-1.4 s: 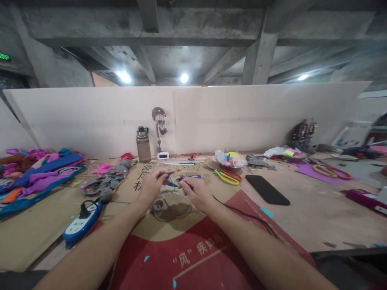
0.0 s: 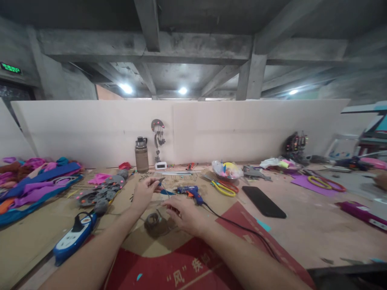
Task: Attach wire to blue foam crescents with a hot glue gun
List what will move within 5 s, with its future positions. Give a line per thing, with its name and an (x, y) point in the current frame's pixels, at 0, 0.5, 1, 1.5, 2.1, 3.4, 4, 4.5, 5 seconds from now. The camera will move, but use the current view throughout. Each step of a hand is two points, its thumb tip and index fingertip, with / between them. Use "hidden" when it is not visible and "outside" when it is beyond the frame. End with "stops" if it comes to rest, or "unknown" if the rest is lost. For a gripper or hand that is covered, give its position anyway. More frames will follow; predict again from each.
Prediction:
blue foam crescent: (164, 192) (164, 191) (164, 190) (164, 189) (166, 189) (170, 194) stops
right hand: (168, 212)/(161, 207) (174, 200)/(168, 201) (180, 190)/(182, 199) (178, 192)/(177, 192) (181, 189)/(183, 192) (181, 177)/(185, 189) (179, 182)/(178, 182) (180, 181)/(178, 182) (180, 180)/(178, 178)

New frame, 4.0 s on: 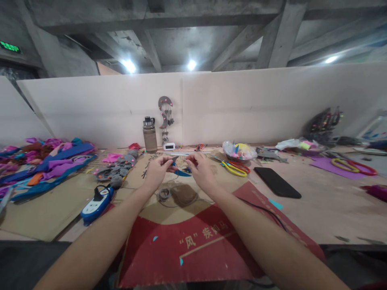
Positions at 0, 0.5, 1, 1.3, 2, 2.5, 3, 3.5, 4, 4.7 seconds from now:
blue foam crescent: (180, 172) (180, 172) (181, 173) (184, 175) (185, 177) (185, 177) (186, 178) (186, 179) (186, 184) (187, 186)
left hand: (175, 160)/(174, 161) (176, 160)/(175, 161) (177, 160)/(177, 162) (179, 160)/(178, 161) (181, 163)/(181, 165) (181, 163)/(181, 164) (179, 162)/(179, 163) (180, 162)/(179, 164) (182, 164)/(180, 167) (183, 167)/(183, 170)
right hand: (189, 160)/(187, 160) (189, 159)/(187, 160) (190, 159)/(187, 157) (188, 159)/(186, 157) (186, 161)/(186, 161) (185, 161)/(185, 158) (195, 154)/(195, 160) (185, 160)/(189, 163) (188, 158)/(188, 160) (187, 161)/(189, 167)

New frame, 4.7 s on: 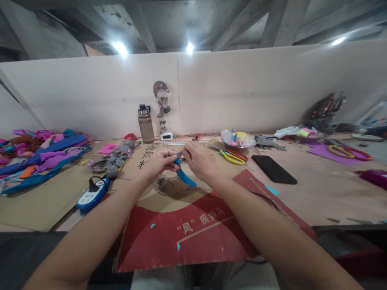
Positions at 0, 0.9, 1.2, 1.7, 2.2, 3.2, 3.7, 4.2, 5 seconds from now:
blue foam crescent: (183, 176) (184, 177) (184, 176) (184, 178) (185, 183) (184, 167) (171, 149) (165, 135) (167, 138)
left hand: (179, 156)/(179, 159) (182, 157)/(181, 160) (180, 154)/(179, 157) (180, 155)/(180, 158) (182, 160)/(182, 163) (178, 150)/(179, 152) (173, 149)/(174, 147) (169, 158)/(176, 153) (169, 160)/(178, 154)
right hand: (183, 150)/(185, 156) (184, 150)/(190, 157) (187, 146)/(188, 155) (185, 149)/(188, 155) (181, 155)/(189, 165) (180, 149)/(182, 139) (190, 143)/(187, 144) (188, 144)/(190, 162) (182, 146)/(187, 164)

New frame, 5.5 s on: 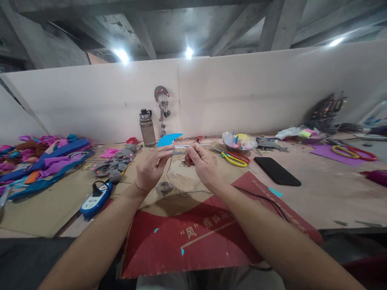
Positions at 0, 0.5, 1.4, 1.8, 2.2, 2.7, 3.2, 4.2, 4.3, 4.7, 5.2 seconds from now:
blue foam crescent: (168, 139) (181, 160) (187, 173) (189, 174) (190, 177) (190, 178) (177, 158) (185, 151) (182, 151) (179, 144) (146, 132)
left hand: (170, 157)/(174, 153) (172, 150)/(172, 150) (181, 156)/(179, 157) (180, 155)/(178, 158) (181, 156)/(180, 159) (183, 157)/(181, 160) (177, 154)/(178, 154) (181, 157)/(181, 163) (182, 159)/(182, 164) (179, 156)/(176, 162) (152, 143)/(152, 147)
right hand: (189, 147)/(188, 158) (189, 149)/(184, 149) (186, 150)/(184, 152) (195, 142)/(196, 154) (184, 152)/(184, 151) (186, 151)/(188, 155) (178, 162)/(179, 156) (187, 159)/(184, 157) (187, 159)/(183, 157) (188, 158)/(184, 158) (168, 187)/(169, 193)

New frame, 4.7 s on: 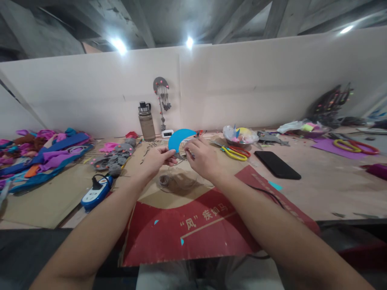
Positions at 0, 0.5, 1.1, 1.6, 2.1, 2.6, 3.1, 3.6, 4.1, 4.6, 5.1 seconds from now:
blue foam crescent: (178, 137) (145, 125) (155, 129) stops
blue hot glue gun: hidden (199, 157) (198, 156) (197, 156) (200, 142) (188, 140) (185, 143) (186, 143) (186, 143) (184, 145) (186, 143)
left hand: (178, 150)/(176, 155) (151, 137)/(151, 141) (160, 141)/(159, 143) (164, 142)/(162, 142) stops
right hand: (188, 151)/(184, 152) (167, 180)/(168, 186) (184, 150)/(184, 154) (200, 163)/(202, 163) (200, 154)/(200, 151) (187, 151)/(185, 146) (185, 155)/(184, 150) (186, 154)/(185, 148) (186, 154)/(185, 146) (184, 156)/(182, 148) (186, 153)/(186, 146)

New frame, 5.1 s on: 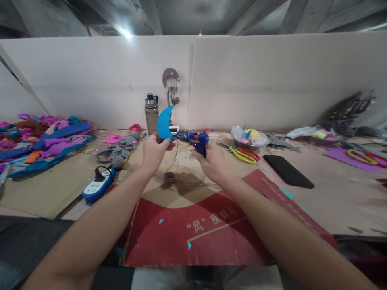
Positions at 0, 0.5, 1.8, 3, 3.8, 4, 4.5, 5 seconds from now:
blue foam crescent: (163, 123) (162, 123) (169, 128) (186, 134) (184, 158) (180, 158) (180, 157) (181, 152)
blue hot glue gun: (197, 139) (195, 141) (203, 147) (196, 151) hidden hidden hidden hidden
left hand: (173, 137)/(170, 137) (171, 136)/(169, 136) (177, 141)/(173, 142) (189, 149)/(186, 152) (188, 150)/(188, 147) (185, 140)/(187, 147) (192, 152)/(192, 152) (192, 149)/(188, 150)
right hand: (195, 151)/(195, 142) (193, 153)/(192, 143) (203, 152)/(208, 152) (195, 144)/(196, 146) (195, 146)/(199, 150) (199, 145)/(201, 148) stops

